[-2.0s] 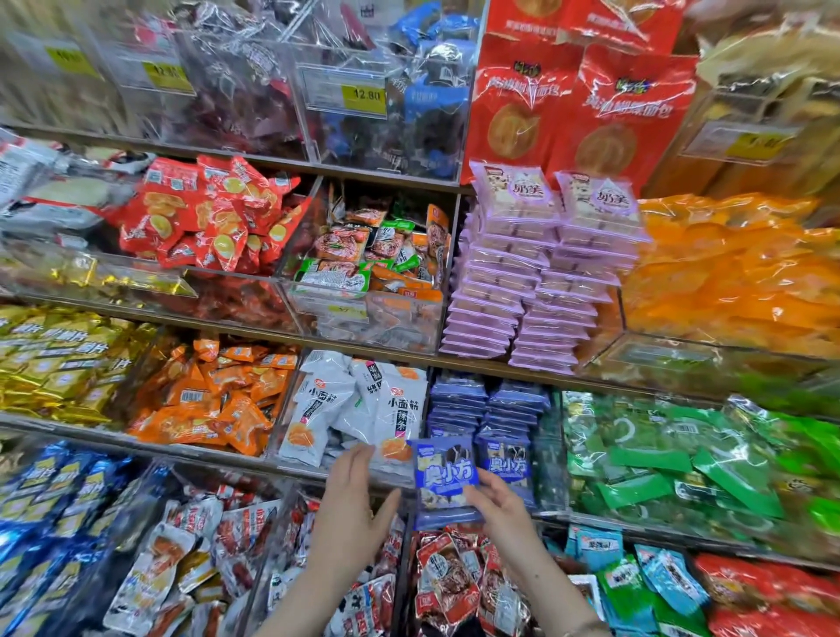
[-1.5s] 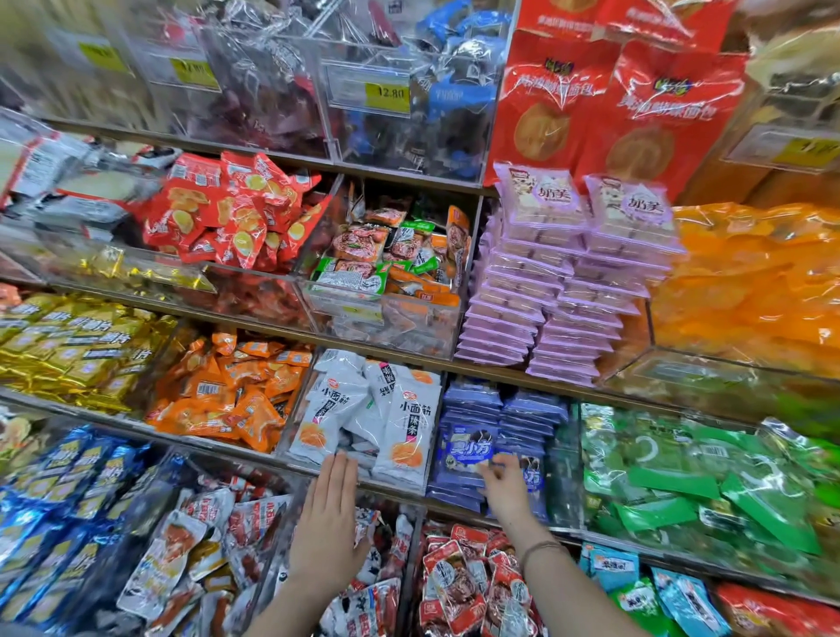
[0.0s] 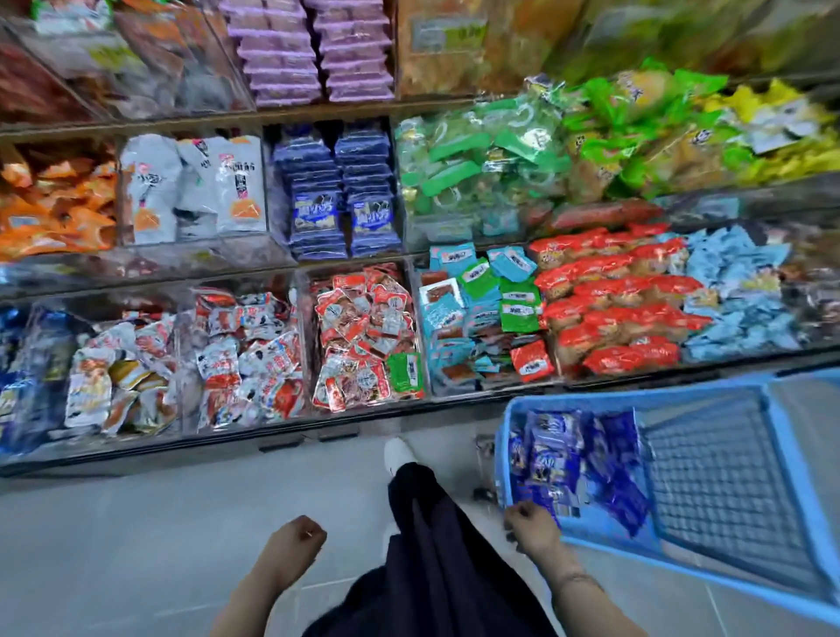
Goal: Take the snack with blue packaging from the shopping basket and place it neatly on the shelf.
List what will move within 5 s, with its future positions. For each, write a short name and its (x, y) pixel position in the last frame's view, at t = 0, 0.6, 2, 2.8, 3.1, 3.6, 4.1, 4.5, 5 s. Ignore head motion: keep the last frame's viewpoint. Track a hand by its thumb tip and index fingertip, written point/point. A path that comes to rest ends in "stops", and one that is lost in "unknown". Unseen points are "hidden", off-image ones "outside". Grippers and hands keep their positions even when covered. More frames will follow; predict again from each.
stack of blue snack packets: (551, 466) (551, 466) (554, 461) (574, 465) (574, 452) (525, 447) (525, 458) (565, 448) (597, 460)
left hand: (316, 542)/(315, 553) (387, 575)/(389, 585) (503, 475)/(511, 495) (550, 469)/(514, 449) (568, 469)/(527, 442) (503, 468)/(500, 459) (490, 456)/(494, 450) (540, 457)/(547, 445) (590, 477)/(569, 457)
right hand: (512, 520)/(510, 531) (640, 567)/(637, 577) (541, 503)/(532, 500) (571, 463)/(575, 476) (571, 460)/(571, 466) (559, 464)/(570, 469) (566, 473)/(573, 470) (596, 475)/(583, 473) (610, 423)/(622, 411)

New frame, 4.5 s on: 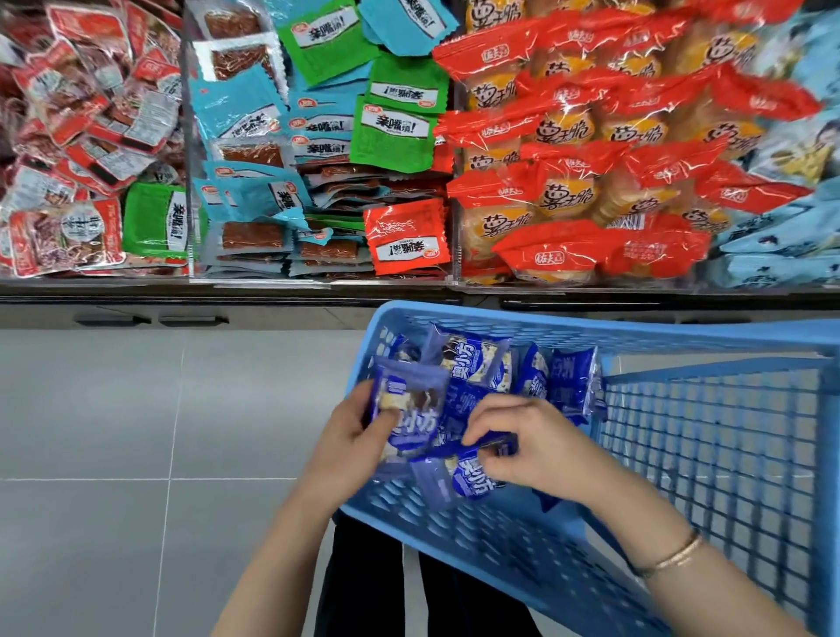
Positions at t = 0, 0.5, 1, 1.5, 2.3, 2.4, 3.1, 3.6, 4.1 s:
stack of blue snack packets: (408, 411) (465, 437) (448, 421) (463, 428) (485, 478) (477, 473) (379, 445) (365, 457) (161, 505)
blue snack packet: hidden hidden hidden hidden hidden hidden (525, 407) (627, 468) (651, 425)
left hand: (395, 408)/(409, 391) (474, 451)/(458, 411) (442, 397)/(437, 409) (475, 413)/(451, 409) (509, 453)/(499, 422) (497, 473)/(490, 426) (381, 460)/(384, 435) (386, 485)/(377, 453) (67, 636)/(147, 590)
right hand: (478, 454)/(458, 447) (538, 370)/(565, 354) (559, 438)/(557, 391) (519, 441)/(537, 414) (492, 447)/(487, 379) (478, 446)/(479, 378) (529, 388)/(523, 391) (624, 472)/(626, 480) (619, 496)/(640, 453)

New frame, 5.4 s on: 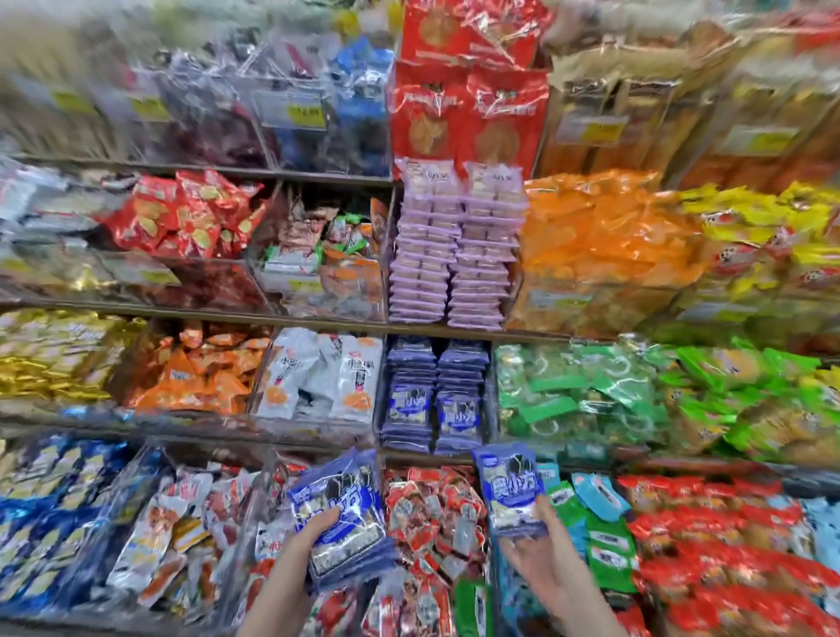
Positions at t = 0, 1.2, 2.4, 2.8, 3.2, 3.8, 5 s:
stack of blue snack packets: (341, 517) (298, 403) (329, 411) (327, 408) (344, 409) (325, 425) (454, 420)
blue snack packet: (509, 489) (417, 351) hidden hidden hidden hidden hidden
blue snack packet: hidden hidden (454, 360) (454, 350) (452, 341) hidden hidden
left hand: (340, 507)/(347, 505) (290, 390)/(311, 396) (324, 390)/(305, 403) (323, 394)/(318, 404) (339, 392)/(335, 405) (310, 403)/(303, 409) (349, 423)/(337, 412)
right hand: (531, 499)/(516, 499) (421, 350)/(420, 355) (468, 375)/(466, 382) (473, 343)/(474, 353) (398, 370)/(399, 377) (433, 412)/(444, 411) (457, 432)/(461, 431)

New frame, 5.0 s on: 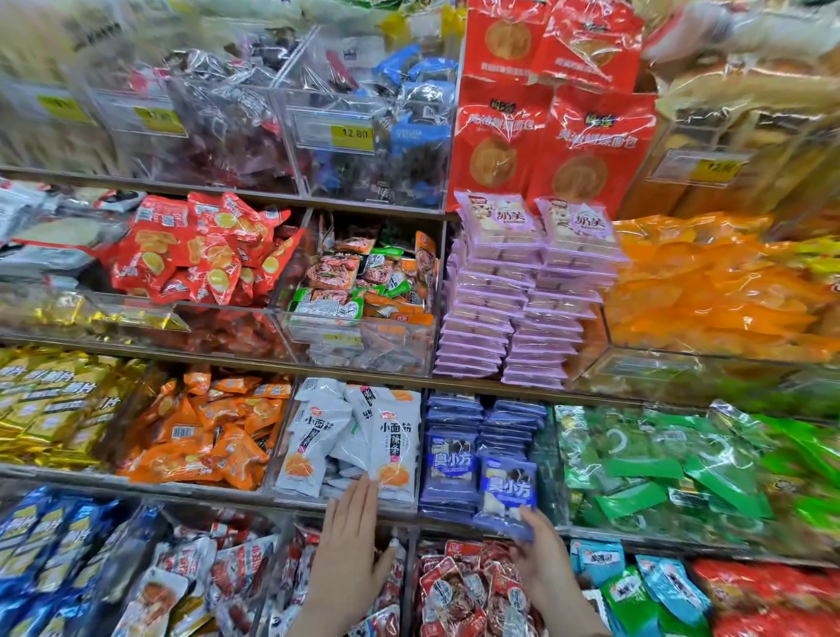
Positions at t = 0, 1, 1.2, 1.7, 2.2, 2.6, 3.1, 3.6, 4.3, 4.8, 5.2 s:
stack of blue snack packets: (507, 494) (504, 472) stops
left hand: (395, 518)/(373, 488) (388, 594)/(367, 498) (391, 596)/(366, 496) outside/(409, 630) outside outside outside outside outside outside outside
right hand: (513, 513)/(514, 507) (488, 514)/(477, 503) (489, 538)/(475, 532) outside outside outside outside outside outside outside outside

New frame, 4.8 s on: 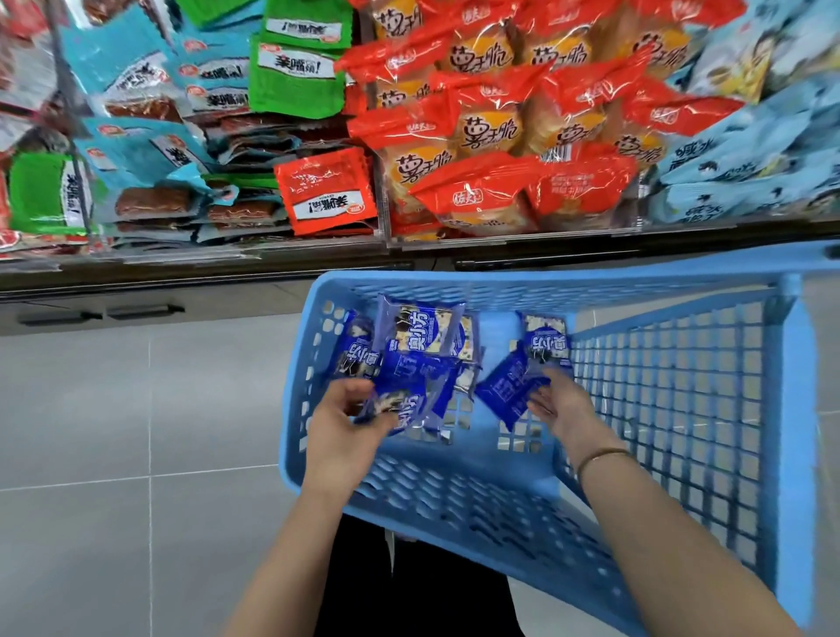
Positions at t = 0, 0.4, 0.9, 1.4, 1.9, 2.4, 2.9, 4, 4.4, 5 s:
stack of blue snack packets: (398, 401) (391, 387) (376, 377) (425, 406) (357, 400) (259, 464) outside outside outside outside
blue snack packet: (509, 387) (509, 387) (509, 387) (509, 387) (513, 377) (586, 451) (143, 541) outside outside outside
blue snack packet: (545, 343) (548, 342) (510, 370) (427, 382) hidden hidden hidden hidden hidden hidden
left hand: (393, 412)/(375, 387) (379, 404)/(381, 377) (361, 356)/(362, 371) (447, 397)/(429, 373) (374, 403)/(360, 387) (287, 452)/(255, 444) outside outside unknown
right hand: (533, 369)/(532, 374) (530, 357)/(530, 364) (531, 388)/(535, 383) (458, 368)/(464, 365) (489, 370)/(543, 378) (593, 426)/(563, 458) (288, 499)/(240, 555) outside outside outside

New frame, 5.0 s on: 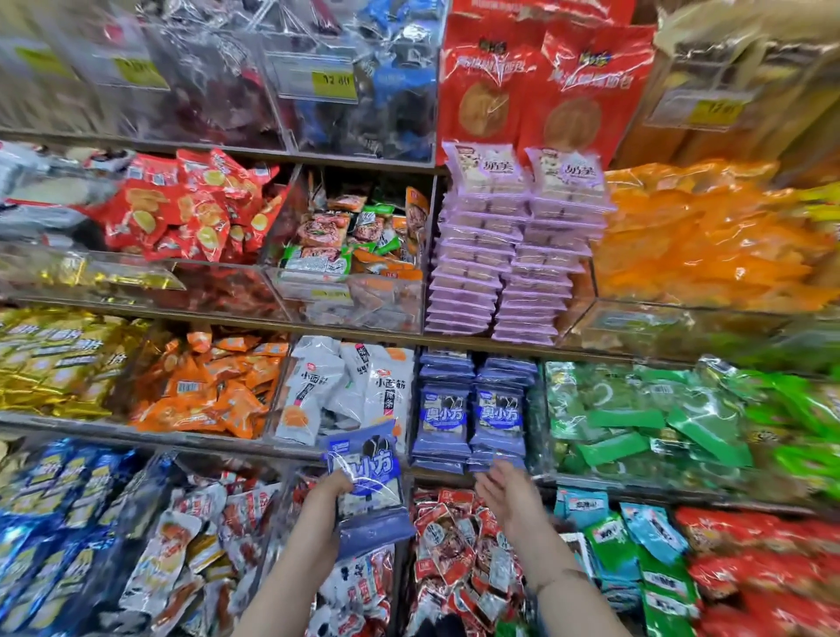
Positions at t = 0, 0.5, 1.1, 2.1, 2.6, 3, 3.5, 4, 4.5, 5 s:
stack of blue snack packets: (367, 486) (394, 481) (371, 478) (494, 437) (499, 414) stops
blue snack packet: hidden (405, 454) (439, 410) stops
left hand: (359, 481)/(352, 489) (395, 452)/(366, 445) (357, 454)/(350, 450) (370, 523)/(352, 453) (366, 528)/(352, 454) (365, 535)/(353, 458) (388, 503)/(350, 445) outside outside outside
right hand: (490, 463)/(488, 461) (424, 484)/(426, 478) (457, 437)/(459, 427) (503, 454)/(505, 452) (490, 488)/(482, 476) (477, 460)/(468, 455) (481, 485)/(474, 480) outside outside outside

